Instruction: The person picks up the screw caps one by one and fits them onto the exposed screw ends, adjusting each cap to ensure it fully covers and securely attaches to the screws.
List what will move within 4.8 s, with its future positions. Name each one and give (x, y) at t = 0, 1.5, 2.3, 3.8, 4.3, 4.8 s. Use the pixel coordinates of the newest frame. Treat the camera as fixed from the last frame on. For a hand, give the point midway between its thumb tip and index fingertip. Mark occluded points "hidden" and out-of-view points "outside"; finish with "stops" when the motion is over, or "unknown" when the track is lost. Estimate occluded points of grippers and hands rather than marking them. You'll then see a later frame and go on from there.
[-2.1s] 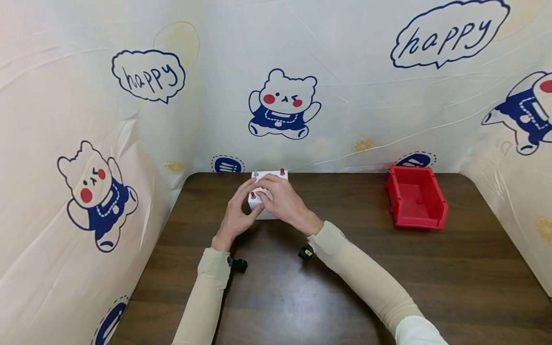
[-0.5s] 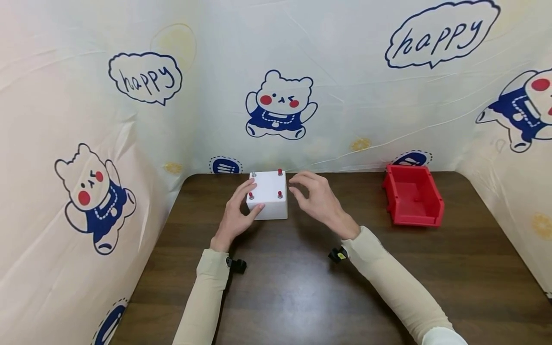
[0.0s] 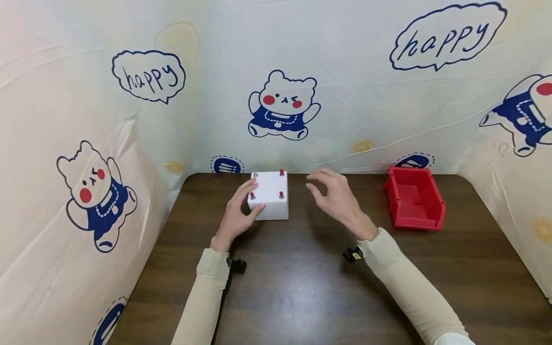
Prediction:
right hand: (299, 183) (342, 178) (364, 180) (386, 183) (394, 186) (398, 189)

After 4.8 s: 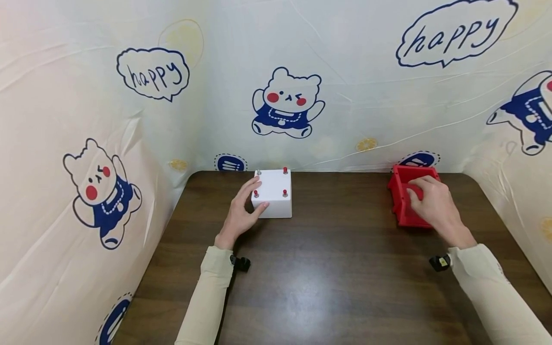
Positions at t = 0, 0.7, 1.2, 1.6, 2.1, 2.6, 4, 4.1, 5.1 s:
right hand: (403, 188) (405, 193) (408, 202) (410, 204) (412, 207) (410, 208) (408, 204) (409, 204) (409, 191)

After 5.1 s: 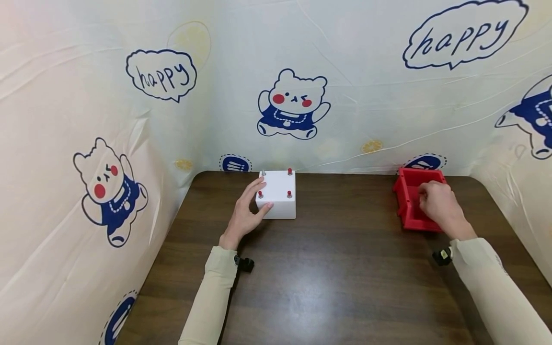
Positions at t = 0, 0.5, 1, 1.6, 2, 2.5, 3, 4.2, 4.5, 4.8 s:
small red screw cap: hidden (419, 193) (417, 192) (417, 190) (415, 189) (411, 188) (409, 186) (394, 182) (387, 180) (380, 178)
right hand: (415, 194) (412, 193) (411, 193) (410, 190) (408, 189) (405, 188) (404, 186) (386, 182) (379, 181) (372, 178)

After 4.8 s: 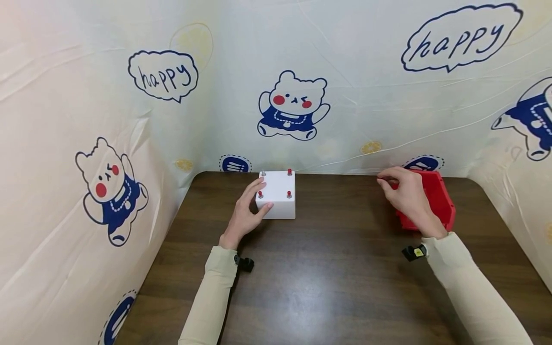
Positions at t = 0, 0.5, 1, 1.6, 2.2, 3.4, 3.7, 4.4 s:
small red screw cap: (379, 178) (371, 177) (363, 175) (355, 173) (347, 172) (326, 167) (324, 166) (315, 165)
right hand: (371, 179) (364, 177) (356, 175) (347, 173) (339, 172) (318, 166) (315, 165) (305, 164)

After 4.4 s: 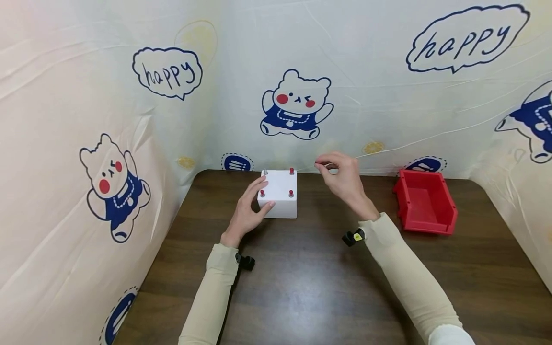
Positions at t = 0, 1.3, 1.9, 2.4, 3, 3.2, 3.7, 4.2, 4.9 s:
small red screw cap: (317, 165) (300, 164) (295, 163) (290, 160) (287, 159) (285, 159) (284, 160) (279, 160) (275, 161)
right hand: (308, 163) (290, 164) (286, 162) (282, 161) (277, 160) (276, 159) (274, 160) (269, 159) (265, 161)

